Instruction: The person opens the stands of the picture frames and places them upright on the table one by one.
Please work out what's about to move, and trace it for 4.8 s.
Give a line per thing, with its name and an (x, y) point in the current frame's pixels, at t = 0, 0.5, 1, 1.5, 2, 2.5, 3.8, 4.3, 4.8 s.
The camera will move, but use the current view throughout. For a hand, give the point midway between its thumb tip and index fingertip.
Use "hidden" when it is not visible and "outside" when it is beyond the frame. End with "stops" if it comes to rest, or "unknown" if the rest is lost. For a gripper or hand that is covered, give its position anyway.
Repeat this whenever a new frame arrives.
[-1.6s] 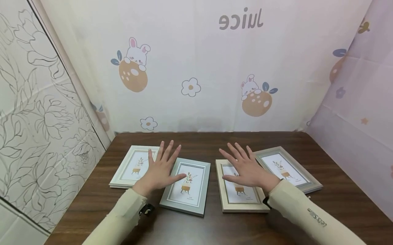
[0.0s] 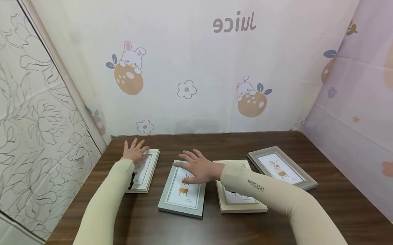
white picture frame: (137, 171) (137, 171) (136, 170) (133, 169) (134, 170) (138, 165) (177, 147) (191, 144) (201, 145)
left hand: (154, 152) (152, 151) (152, 148) (148, 144) (147, 144) (152, 139) (184, 130) (190, 138) (195, 147)
right hand: (183, 173) (185, 175) (187, 170) (195, 163) (205, 161) (211, 159) (244, 144) (244, 143) (243, 138)

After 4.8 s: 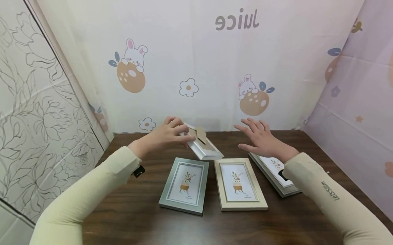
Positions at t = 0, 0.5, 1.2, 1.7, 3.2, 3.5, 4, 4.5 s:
white picture frame: (200, 142) (206, 145) (210, 149) (207, 150) (208, 150) (205, 144) (193, 133) (189, 131)
left hand: (196, 145) (202, 154) (205, 159) (203, 157) (205, 154) (204, 144) (199, 126) (197, 117)
right hand: (244, 136) (236, 134) (221, 136) (221, 136) (225, 132) (231, 129) (234, 128) (229, 130)

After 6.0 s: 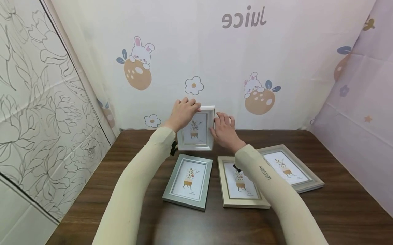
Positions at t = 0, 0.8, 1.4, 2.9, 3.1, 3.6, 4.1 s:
left hand: (207, 108) (207, 113) (206, 114) (211, 134) (212, 142) (212, 156) (210, 162)
right hand: (219, 125) (218, 130) (217, 128) (224, 131) (227, 134) (233, 141) (236, 148)

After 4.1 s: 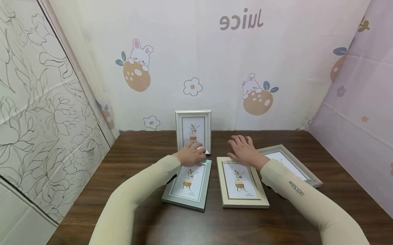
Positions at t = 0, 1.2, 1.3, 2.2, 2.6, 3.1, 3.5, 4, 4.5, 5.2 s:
pale blue-green picture frame: (187, 182) (189, 177) (190, 177) (188, 174) (190, 167) (198, 157) (202, 150) (206, 150) (211, 154) (215, 157)
left hand: (209, 163) (211, 154) (211, 153) (207, 150) (208, 143) (214, 139) (214, 143) (209, 141) (209, 144) (211, 146)
right hand: (235, 148) (241, 144) (242, 144) (242, 144) (243, 141) (247, 139) (247, 137) (248, 138) (245, 139) (231, 147)

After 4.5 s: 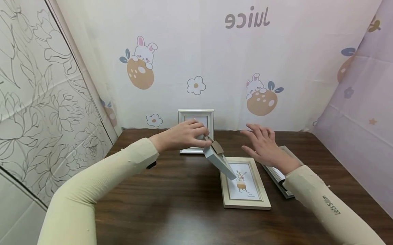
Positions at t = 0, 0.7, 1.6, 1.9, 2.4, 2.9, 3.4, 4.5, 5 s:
pale blue-green picture frame: (214, 154) (218, 157) (220, 158) (217, 158) (218, 158) (219, 159) (220, 157) (204, 148) (200, 151)
left hand: (212, 144) (214, 146) (216, 147) (217, 148) (217, 148) (218, 148) (220, 146) (219, 131) (217, 130)
right hand: (248, 139) (234, 147) (228, 148) (231, 145) (234, 142) (232, 144) (236, 142) (237, 148) (227, 150)

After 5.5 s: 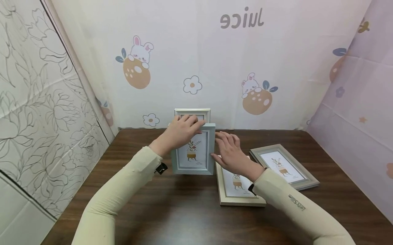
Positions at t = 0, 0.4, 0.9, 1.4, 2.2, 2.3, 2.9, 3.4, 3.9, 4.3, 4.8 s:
pale blue-green picture frame: (193, 148) (181, 149) (169, 153) stops
left hand: (209, 128) (198, 128) (184, 132) (182, 134) (181, 134) (182, 134) (194, 132) (212, 145) (226, 164) (228, 172) (225, 168)
right hand: (218, 148) (208, 149) (194, 151) (193, 153) (192, 154) (193, 153) (214, 149) (232, 152) (236, 159) stops

